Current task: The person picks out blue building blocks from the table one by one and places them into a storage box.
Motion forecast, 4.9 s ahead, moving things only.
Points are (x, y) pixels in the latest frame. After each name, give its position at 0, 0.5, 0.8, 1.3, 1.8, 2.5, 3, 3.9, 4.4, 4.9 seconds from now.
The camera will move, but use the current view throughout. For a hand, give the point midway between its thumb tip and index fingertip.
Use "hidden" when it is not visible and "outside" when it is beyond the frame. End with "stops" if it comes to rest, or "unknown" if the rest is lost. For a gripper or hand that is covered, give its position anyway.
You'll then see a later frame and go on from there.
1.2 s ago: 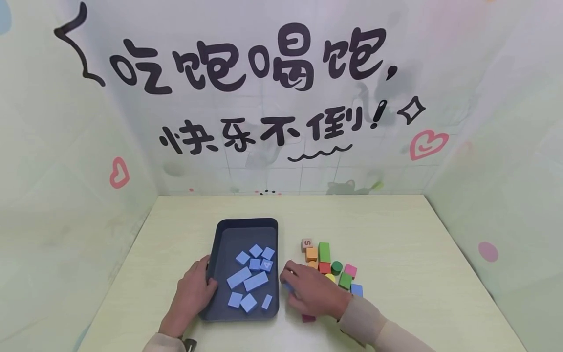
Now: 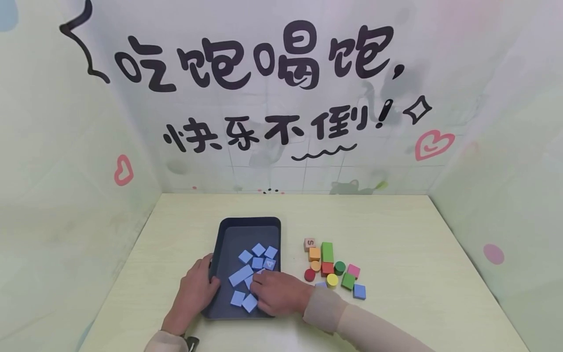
right hand: (247, 294) (246, 291) (246, 291) (246, 293) (249, 284) (286, 286) (305, 290) stops

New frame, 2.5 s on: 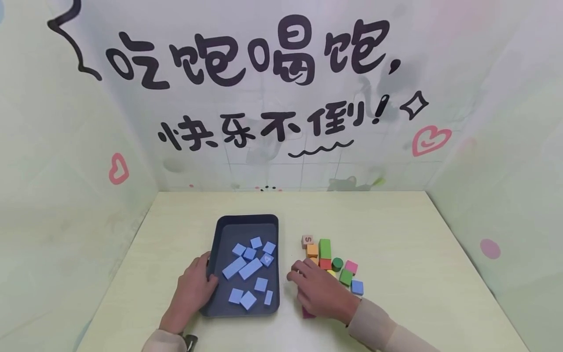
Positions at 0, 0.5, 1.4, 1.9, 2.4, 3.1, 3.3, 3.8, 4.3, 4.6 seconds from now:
right hand: (284, 284) (303, 288) (302, 290) (302, 290) (302, 290) (297, 287) (294, 286) (269, 280) (251, 272) (249, 275)

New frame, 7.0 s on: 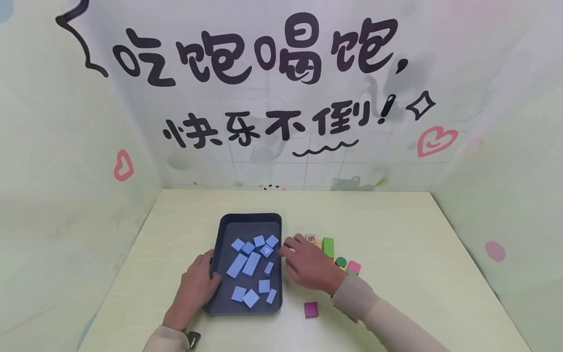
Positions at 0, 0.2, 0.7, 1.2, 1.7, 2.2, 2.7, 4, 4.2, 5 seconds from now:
medium blue cube block: hidden hidden hidden (362, 285) (362, 288) (361, 287) (355, 277) hidden hidden hidden
right hand: (275, 257) (294, 260) (333, 270) (346, 280) (346, 285) (346, 285) (339, 274) (249, 271) (240, 276) unknown

